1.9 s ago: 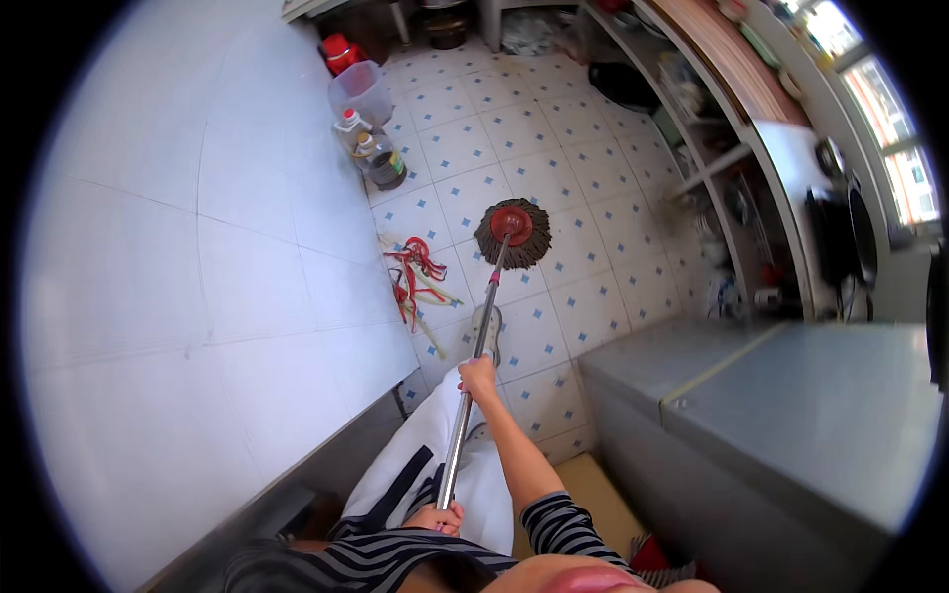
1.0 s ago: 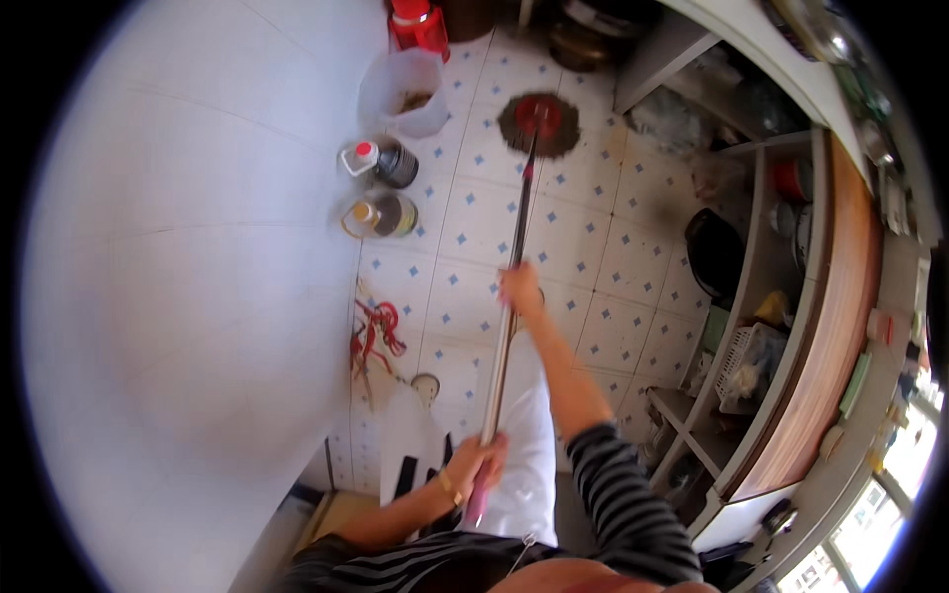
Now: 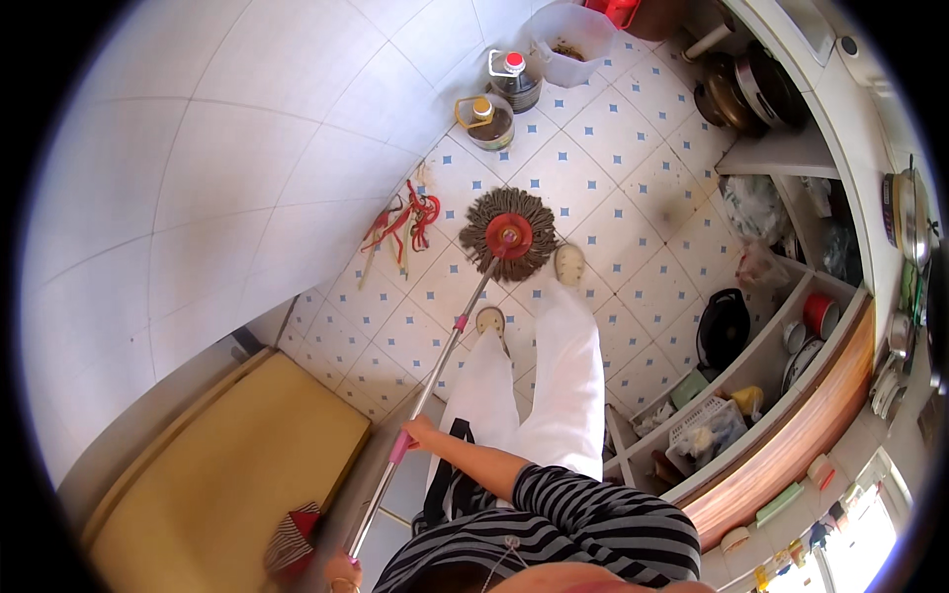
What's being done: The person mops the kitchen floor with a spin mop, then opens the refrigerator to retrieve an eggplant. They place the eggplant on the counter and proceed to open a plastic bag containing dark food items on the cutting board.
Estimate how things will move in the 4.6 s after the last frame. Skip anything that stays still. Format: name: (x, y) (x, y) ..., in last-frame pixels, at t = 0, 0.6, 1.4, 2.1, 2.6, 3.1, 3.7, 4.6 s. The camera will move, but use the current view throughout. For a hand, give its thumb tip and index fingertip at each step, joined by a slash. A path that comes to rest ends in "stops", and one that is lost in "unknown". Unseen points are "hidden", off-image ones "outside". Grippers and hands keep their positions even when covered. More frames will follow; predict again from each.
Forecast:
spin mop with red head and steel-pink handle: (445, 353) (618, 142) (544, 325) (565, 332) (691, 279) (586, 385) (708, 327) (522, 421)
left hand: (358, 559)/(344, 555) (557, 352)/(548, 345) (454, 519)/(453, 520) (466, 538)/(463, 537) (608, 457)/(601, 448) (466, 557)/(459, 555) (607, 455)/(603, 444) (376, 542)/(372, 537)
right hand: (400, 422)/(404, 427) (598, 178)/(595, 188) (516, 371)/(518, 376) (527, 378)/(526, 383) (668, 295)/(662, 304) (548, 419)/(546, 426) (680, 334)/(672, 341) (480, 433)/(479, 440)

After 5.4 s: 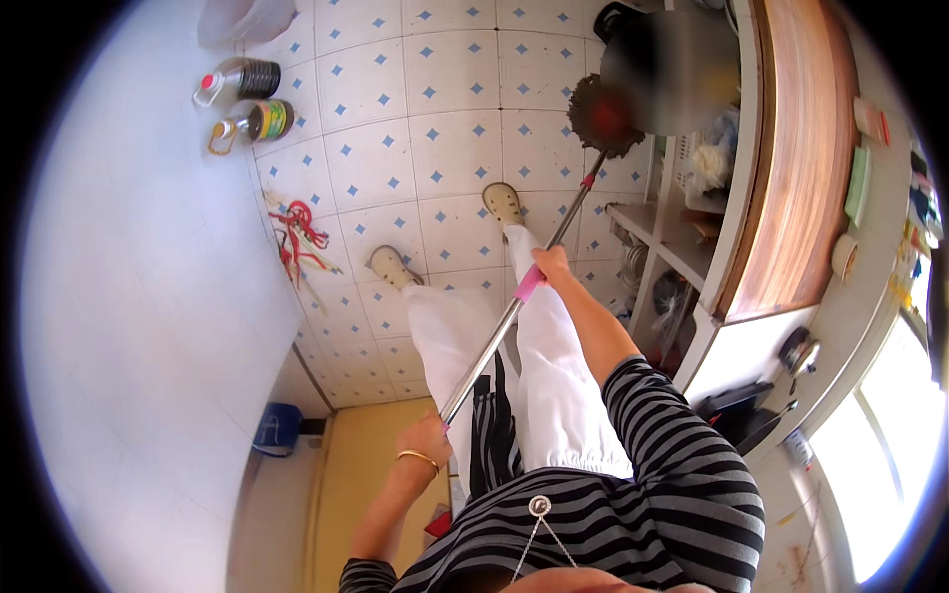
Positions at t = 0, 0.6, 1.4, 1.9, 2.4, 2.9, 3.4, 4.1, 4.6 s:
spin mop with red head and steel-pink handle: (565, 224) (373, 314) (559, 232) (453, 290) (402, 299) (540, 329) (539, 336) (476, 261) (555, 343)
left hand: (441, 434)/(435, 426) (250, 487)/(248, 488) (390, 406)/(385, 391) (270, 439)/(266, 431) (196, 422)/(191, 417) (341, 393)/(334, 385) (362, 391)/(358, 383) (215, 392)/(217, 379) (378, 394)/(380, 388)
right hand: (533, 252)/(536, 261) (338, 342)/(346, 354) (517, 241)/(516, 253) (400, 298)/(396, 314) (347, 298)/(343, 306) (496, 308)/(489, 311) (501, 312)/(497, 312) (422, 234)/(416, 243) (522, 313)/(514, 318)

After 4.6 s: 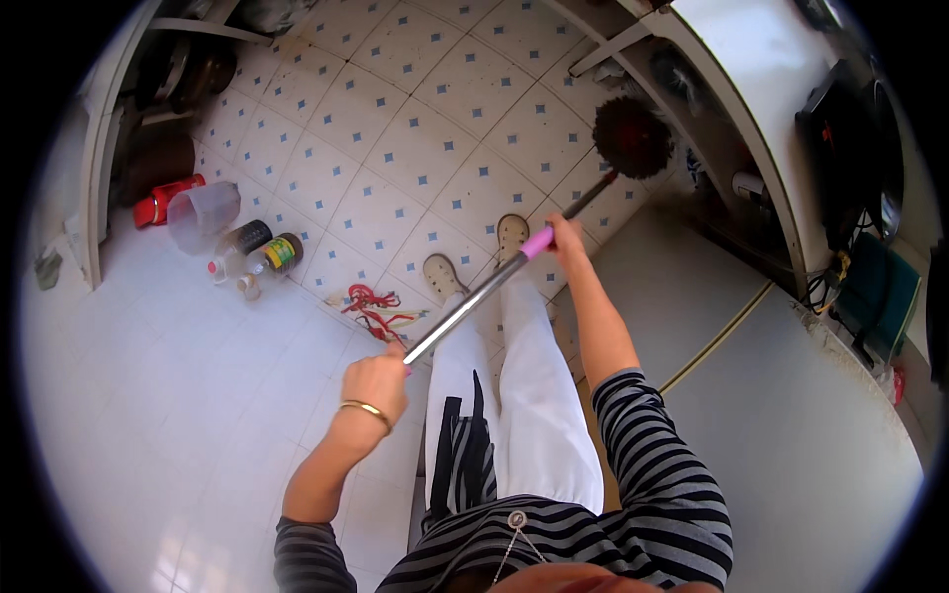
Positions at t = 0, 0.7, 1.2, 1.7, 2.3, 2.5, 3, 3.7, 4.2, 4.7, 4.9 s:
spin mop with red head and steel-pink handle: (578, 206) (452, 319) (408, 336) (579, 234) (459, 307) (383, 350) (303, 314) (414, 355) (384, 326) (239, 237) (265, 241)
left hand: (395, 374)/(392, 366) (305, 478)/(302, 479) (284, 508)/(283, 506) (428, 407)/(423, 395) (313, 467)/(309, 469) (312, 529)/(312, 531) (388, 498)/(383, 498) (535, 543)/(532, 544) (507, 521)/(504, 517) (350, 341)/(347, 342) (384, 376)/(376, 374)
right hand: (549, 212)/(548, 223) (426, 332)/(428, 349) (374, 360)/(378, 370) (552, 241)/(550, 256) (439, 315)/(440, 334) (373, 374)/(384, 387) (334, 332)/(347, 323) (434, 407)/(440, 381) (405, 380)/(410, 357) (289, 241)/(300, 224) (318, 257)/(335, 253)

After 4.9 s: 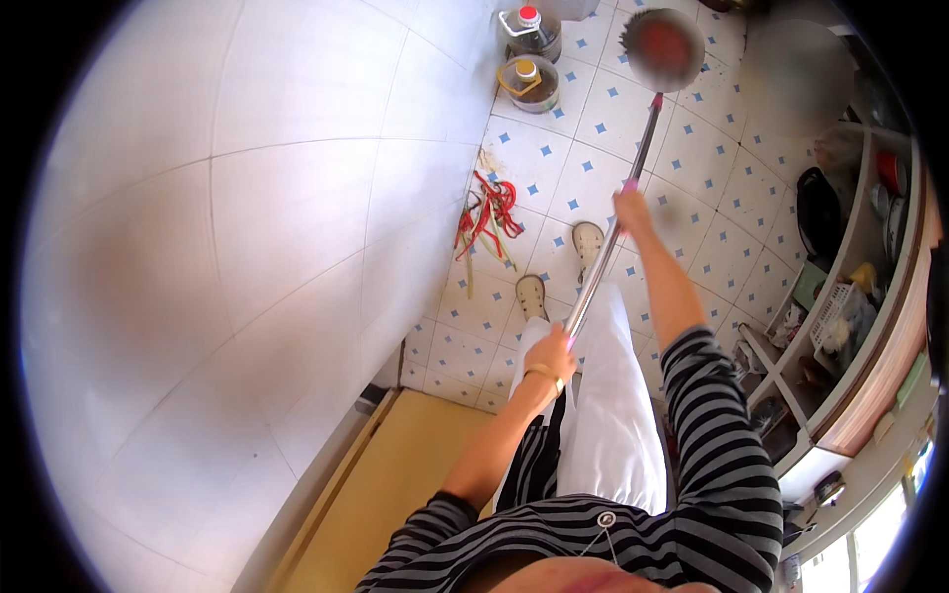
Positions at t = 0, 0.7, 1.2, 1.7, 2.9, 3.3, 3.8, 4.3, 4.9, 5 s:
spin mop with red head and steel-pink handle: (645, 144) (545, 311) (661, 131) (726, 147) (719, 191) (637, 175) (520, 169) (536, 184) (601, 200) (601, 200)
left hand: (566, 353)/(557, 338) (438, 512)/(435, 505) (588, 357)/(582, 351) (638, 321)/(630, 311) (558, 334)/(552, 318) (267, 136)/(271, 125) (285, 83)/(287, 82) (305, 70)/(313, 58) (773, 463)/(783, 461) (771, 504)/(779, 503)
right hand: (610, 193)/(616, 210) (492, 378)/(494, 381) (613, 182)/(616, 189) (685, 178)/(683, 184) (663, 204)/(654, 220) (568, 143)/(545, 171) (680, 289)/(669, 287) (709, 303)/(698, 294) (769, 421)/(773, 407) (774, 461)/(782, 449)

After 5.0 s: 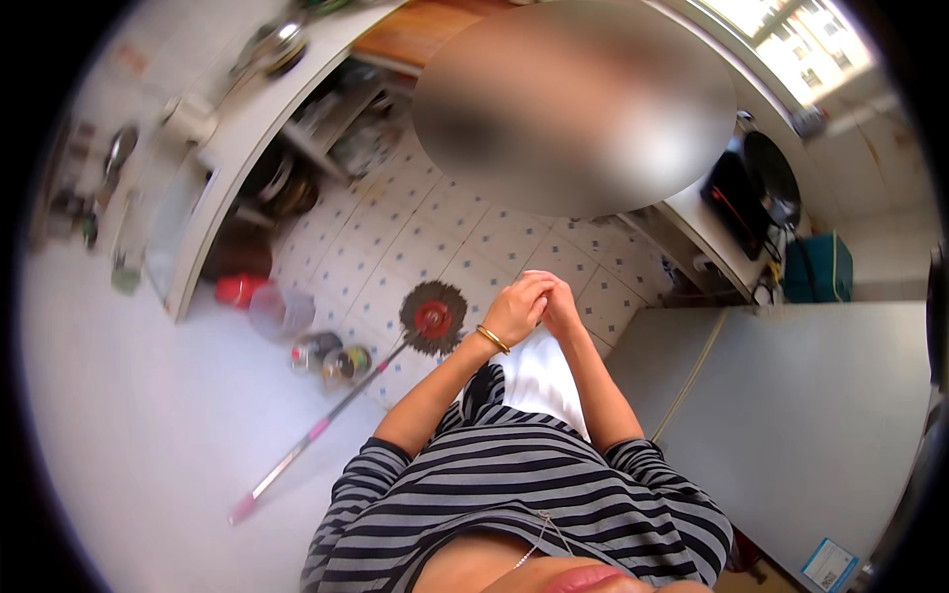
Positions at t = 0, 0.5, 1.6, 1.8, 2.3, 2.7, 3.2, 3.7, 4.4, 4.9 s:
refrigerator door: (793, 423) (827, 435) (787, 400) (768, 449) (702, 555) (701, 572) (725, 555) outside outside outside
left hand: (543, 298)/(552, 284) (756, 261)/(758, 260) (736, 252)/(736, 269) (718, 282)/(715, 299) (691, 396)/(686, 411) (680, 431)/(676, 442) (822, 424)/(824, 437) (916, 394)/(914, 402) (865, 411)/(866, 424) (832, 439)/(835, 450)
right hand: (540, 279)/(530, 273) (763, 279)/(763, 279) (677, 263)/(683, 269) (667, 287)/(669, 297) (658, 403)/(665, 406) (664, 431)/(669, 428) (713, 425)/(710, 429) (644, 452)/(640, 451) (653, 448)/(641, 453) (664, 455)/(659, 452)

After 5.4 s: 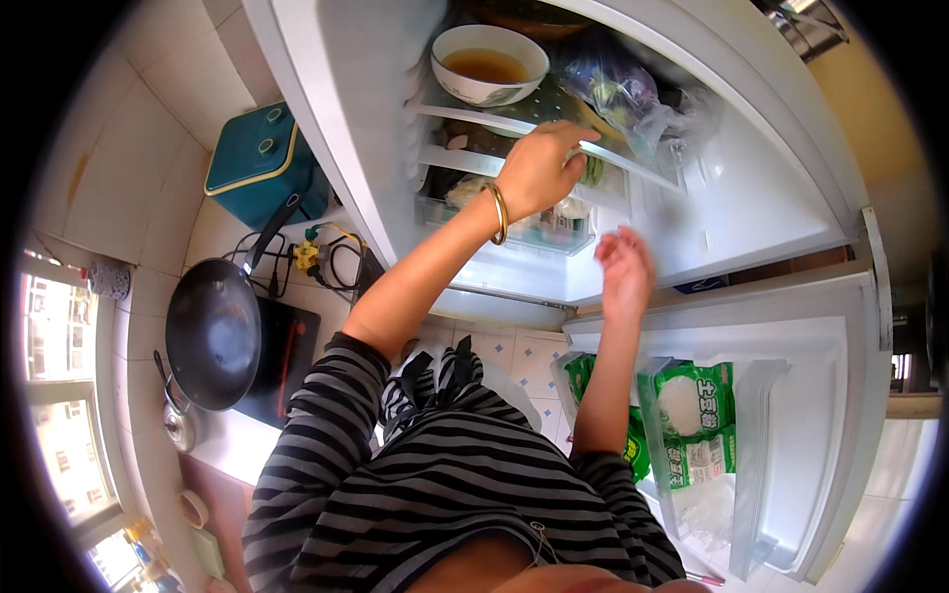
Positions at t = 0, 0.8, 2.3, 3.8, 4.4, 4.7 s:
clear plastic bag of eggplants: (626, 96) (626, 100) (642, 124) (631, 94) (613, 95) (610, 93)
left hand: (579, 158)/(593, 140) (572, 139)/(589, 117) (572, 130)/(583, 91) (613, 121)/(619, 115) (590, 115)/(599, 101) (581, 121)/(606, 101)
right hand: (625, 243)/(622, 230) (622, 149)/(616, 143) (687, 150)/(689, 146) (647, 133)/(647, 114) (640, 133)/(634, 114) (630, 132)/(628, 111)

